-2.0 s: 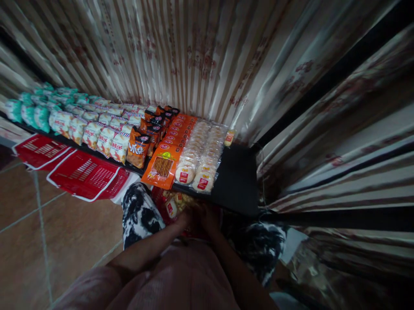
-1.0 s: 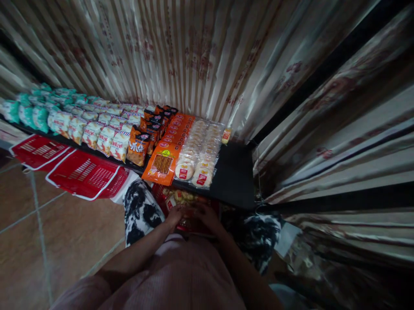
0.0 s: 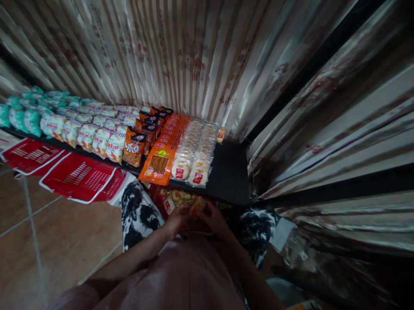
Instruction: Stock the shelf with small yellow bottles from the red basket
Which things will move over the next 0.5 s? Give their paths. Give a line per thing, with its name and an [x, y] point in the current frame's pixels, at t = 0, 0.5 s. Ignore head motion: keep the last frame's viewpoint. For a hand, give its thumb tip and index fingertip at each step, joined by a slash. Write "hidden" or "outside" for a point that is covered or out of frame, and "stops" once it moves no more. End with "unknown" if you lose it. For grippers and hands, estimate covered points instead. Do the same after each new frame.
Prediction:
small yellow bottle with red label: [198, 207] [210, 202]
left hand: [195, 214]/[192, 210] [205, 210]/[203, 206]
right hand: [197, 212]/[198, 204] [208, 208]/[209, 202]

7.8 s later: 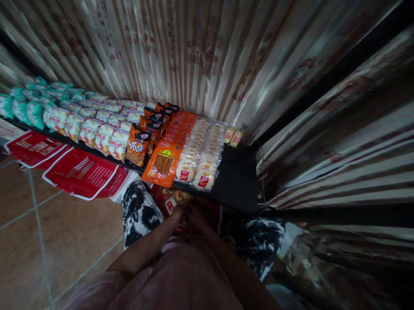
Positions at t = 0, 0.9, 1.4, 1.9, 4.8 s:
small yellow bottle with red label: hidden [183, 210] [186, 215] [203, 214] hidden
left hand: [188, 210]/[189, 210] [184, 207]/[184, 204] [182, 217]/[184, 209] [203, 222]/[203, 212] unknown
right hand: [187, 212]/[182, 210] [193, 208]/[188, 203] [195, 211]/[193, 202] [209, 205]/[209, 195] unknown

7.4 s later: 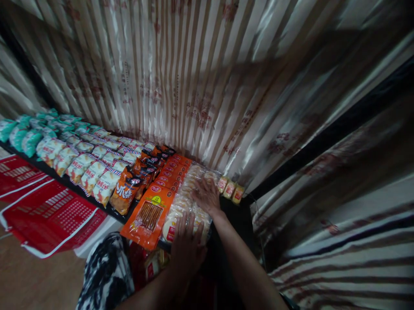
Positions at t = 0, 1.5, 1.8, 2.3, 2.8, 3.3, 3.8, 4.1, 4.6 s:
left hand: [206, 246]/[204, 223] [201, 242]/[199, 220] [201, 241]/[199, 220] [203, 245]/[199, 219] [218, 227]/[219, 210] [228, 208]/[227, 199] [227, 202]/[227, 196] [229, 204]/[229, 198] [230, 232]/[231, 215]
right hand: [192, 193]/[196, 181] [188, 190]/[191, 178] [188, 189]/[192, 179] [225, 187]/[227, 181] [235, 198]/[242, 192] [230, 197]/[237, 190] [229, 196]/[233, 189] [229, 197]/[231, 190] [231, 208]/[230, 199]

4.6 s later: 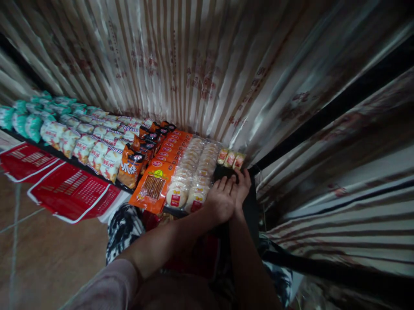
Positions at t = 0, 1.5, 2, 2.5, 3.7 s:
left hand: [234, 197]/[236, 183] [194, 245]/[195, 241] [188, 242]/[191, 235] unknown
right hand: [235, 177]/[235, 170] [195, 239]/[193, 235] [190, 240]/[192, 226] [189, 246]/[189, 237] [208, 243]/[209, 233]

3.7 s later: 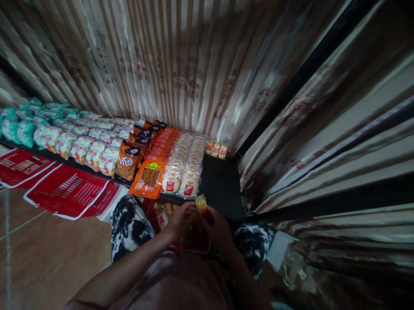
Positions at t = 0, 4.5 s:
small yellow bottle with red label: [201, 205] [231, 152]
left hand: [196, 216]/[199, 207] [232, 180]/[234, 174]
right hand: [201, 216]/[202, 209] [225, 178]/[223, 172]

